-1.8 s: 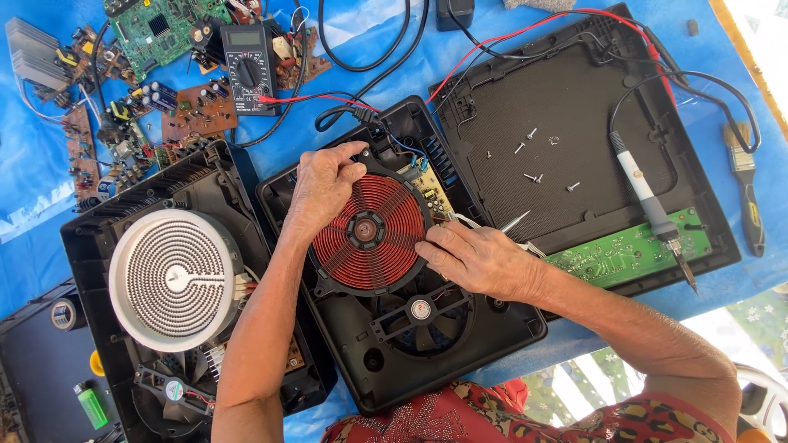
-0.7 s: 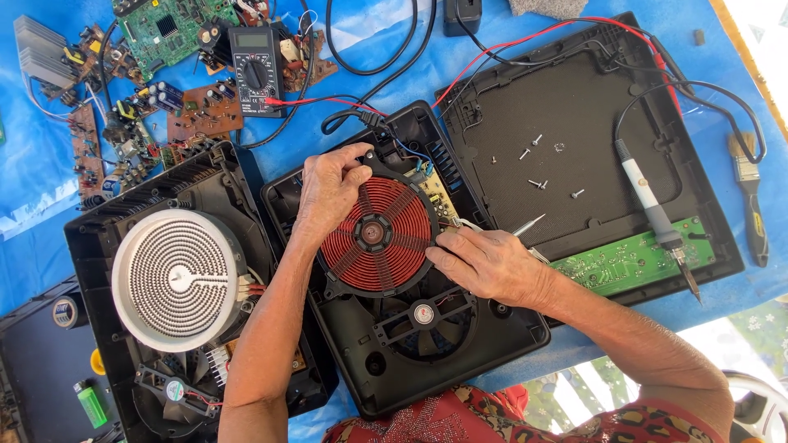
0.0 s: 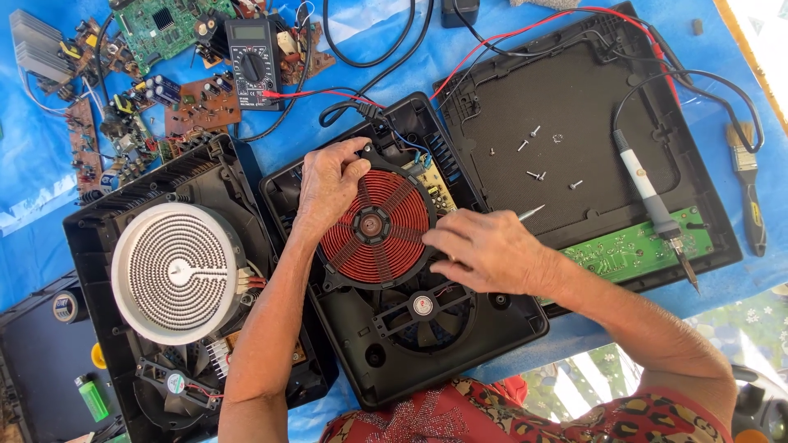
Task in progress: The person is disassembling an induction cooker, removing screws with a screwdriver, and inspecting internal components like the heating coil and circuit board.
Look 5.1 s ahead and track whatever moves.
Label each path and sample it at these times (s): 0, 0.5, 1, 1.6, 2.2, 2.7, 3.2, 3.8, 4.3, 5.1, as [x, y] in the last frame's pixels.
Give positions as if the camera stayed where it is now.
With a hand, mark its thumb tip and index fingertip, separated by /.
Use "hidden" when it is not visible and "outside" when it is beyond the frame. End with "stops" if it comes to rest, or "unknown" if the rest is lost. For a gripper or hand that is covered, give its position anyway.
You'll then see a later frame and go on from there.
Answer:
screwdriver with gold end cap: [523, 217] [448, 127] [450, 127] [445, 125] [436, 109] [434, 98] [428, 90] [333, 129] [343, 123] [344, 122]
right hand: [431, 252]/[428, 235] [366, 144]/[370, 137] [369, 137]/[378, 133] [372, 132]/[372, 132] [368, 138]/[370, 134] [377, 138]/[374, 134] [362, 143]/[374, 129] [326, 149]/[319, 135] [331, 140]/[325, 126] [332, 138]/[329, 126]

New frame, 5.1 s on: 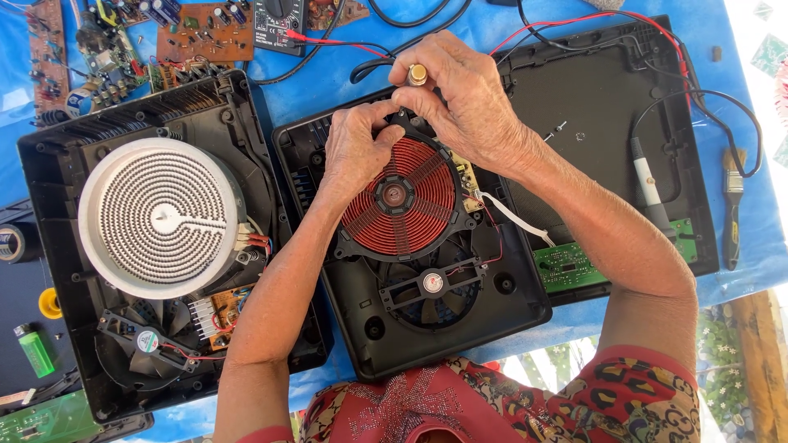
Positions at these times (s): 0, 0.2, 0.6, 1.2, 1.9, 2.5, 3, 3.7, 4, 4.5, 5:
left hand: [394, 134]/[403, 105] [393, 133]/[403, 104] [395, 135]/[403, 103] [397, 137]/[403, 108] [397, 136]/[401, 115] [400, 135]/[405, 109] [399, 135]/[405, 109] [401, 136]/[407, 105] [401, 136]/[406, 107] [402, 127]/[402, 147] [406, 128]/[385, 154]
right hand: [396, 95]/[399, 81] [397, 94]/[399, 80] [403, 88]/[405, 72] [400, 86]/[396, 65] [398, 87]/[383, 70] [387, 87]/[406, 72] [390, 95]/[378, 73] [401, 95]/[409, 84] [400, 77]/[420, 58] [403, 109]/[417, 89] [398, 120]/[404, 101]

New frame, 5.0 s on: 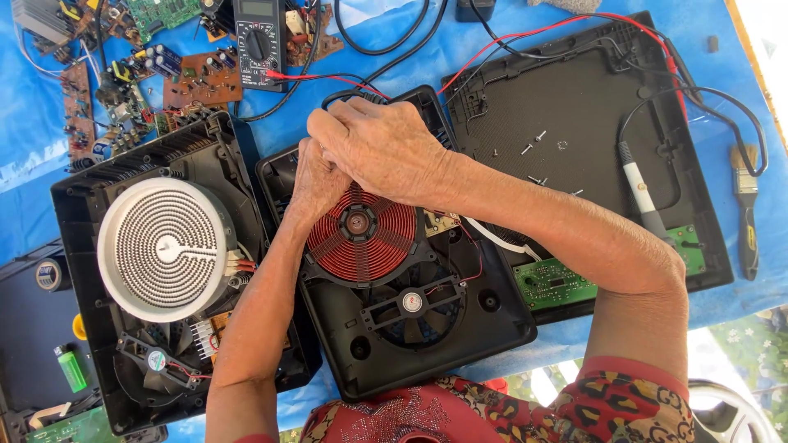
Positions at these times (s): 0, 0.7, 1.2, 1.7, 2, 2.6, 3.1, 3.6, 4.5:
screwdriver with gold end cap: hidden [459, 117] [449, 122] [447, 118] [442, 121] [353, 77] [352, 98] [356, 98] hidden
left hand: [355, 148]/[339, 174] [350, 157]/[362, 151] [351, 157]/[365, 138] [351, 156]/[366, 140] [351, 157]/[365, 140] [352, 153]/[360, 131] [350, 151]/[359, 130] [349, 154]/[359, 129] [350, 155]/[355, 147]
right hand: [327, 145]/[324, 128] [341, 104]/[334, 104] [365, 134]/[370, 127] [365, 135]/[373, 126] [364, 131]/[373, 125] [353, 94]/[348, 98] [331, 109]/[335, 98] [336, 105]/[342, 95] [331, 110]/[325, 106]

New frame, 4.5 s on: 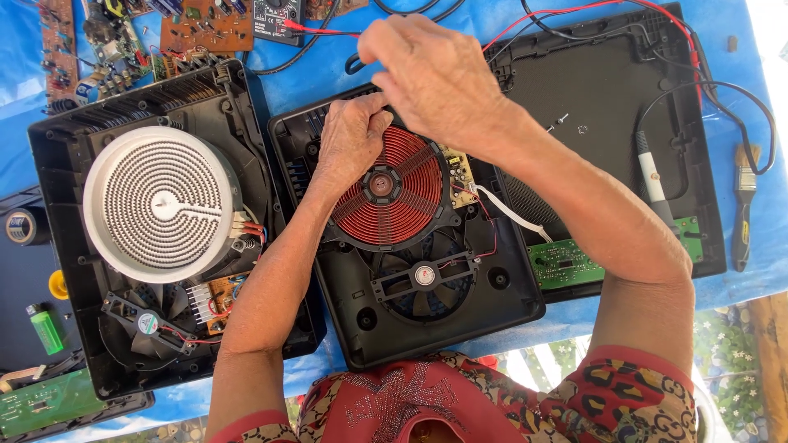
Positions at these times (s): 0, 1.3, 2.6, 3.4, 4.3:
screwdriver with gold end cap: hidden [377, 54] [389, 59] [417, 51] [418, 98]
left hand: [381, 119]/[387, 112] [383, 123]/[385, 125] [381, 120]/[393, 93] [382, 115]/[390, 115] [383, 111]/[390, 102]
right hand: [381, 64]/[381, 57] [353, 54]/[364, 34] [388, 63]/[379, 39] [422, 69]/[411, 9] [414, 106]/[415, 104]

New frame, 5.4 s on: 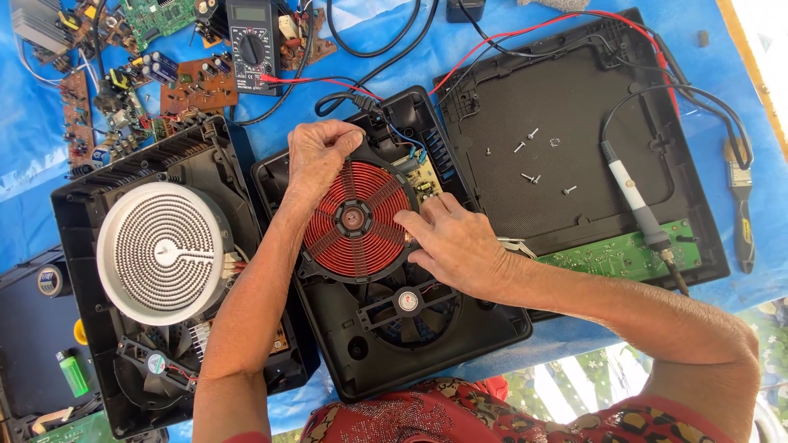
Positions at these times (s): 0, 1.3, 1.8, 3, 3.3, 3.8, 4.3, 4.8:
screwdriver with gold end cap: [505, 244] [504, 244] [502, 242] [505, 241] [506, 241] [504, 240] [413, 172] [378, 109]
right hand: [414, 254]/[404, 214] [416, 239]/[412, 218] [416, 237]/[413, 217] [415, 234]/[414, 217] [416, 235]/[415, 218] [416, 235]/[414, 217] [422, 184]/[407, 176] [370, 121]/[364, 105]

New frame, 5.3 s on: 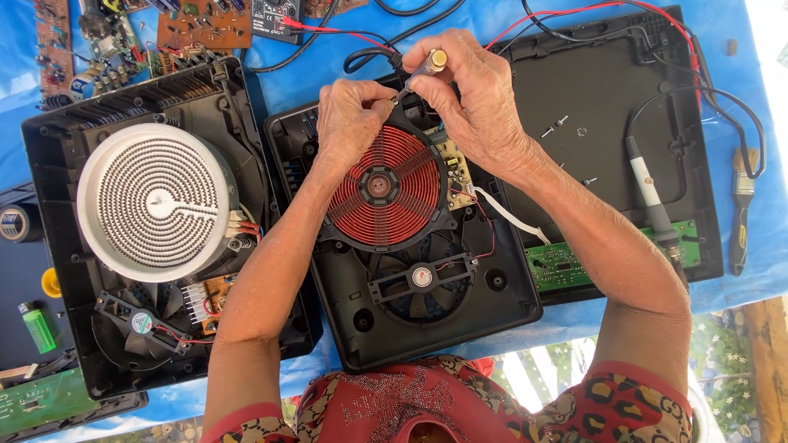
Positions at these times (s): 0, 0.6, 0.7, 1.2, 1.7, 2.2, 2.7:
screwdriver with gold end cap: [426, 69] [388, 65] [382, 64] hidden hidden hidden [336, 73]
left hand: [383, 106]/[394, 97] [381, 105]/[388, 111] [380, 106]/[382, 118] [380, 105]/[380, 121] [378, 104]/[376, 122] [380, 107]/[376, 125] [391, 111]/[378, 112]
right hand: [412, 83]/[413, 63] [384, 76]/[364, 53] [380, 72]/[369, 48] [362, 62]/[372, 56] [360, 46]/[356, 28] [361, 73]/[347, 37] [353, 75]/[344, 70]

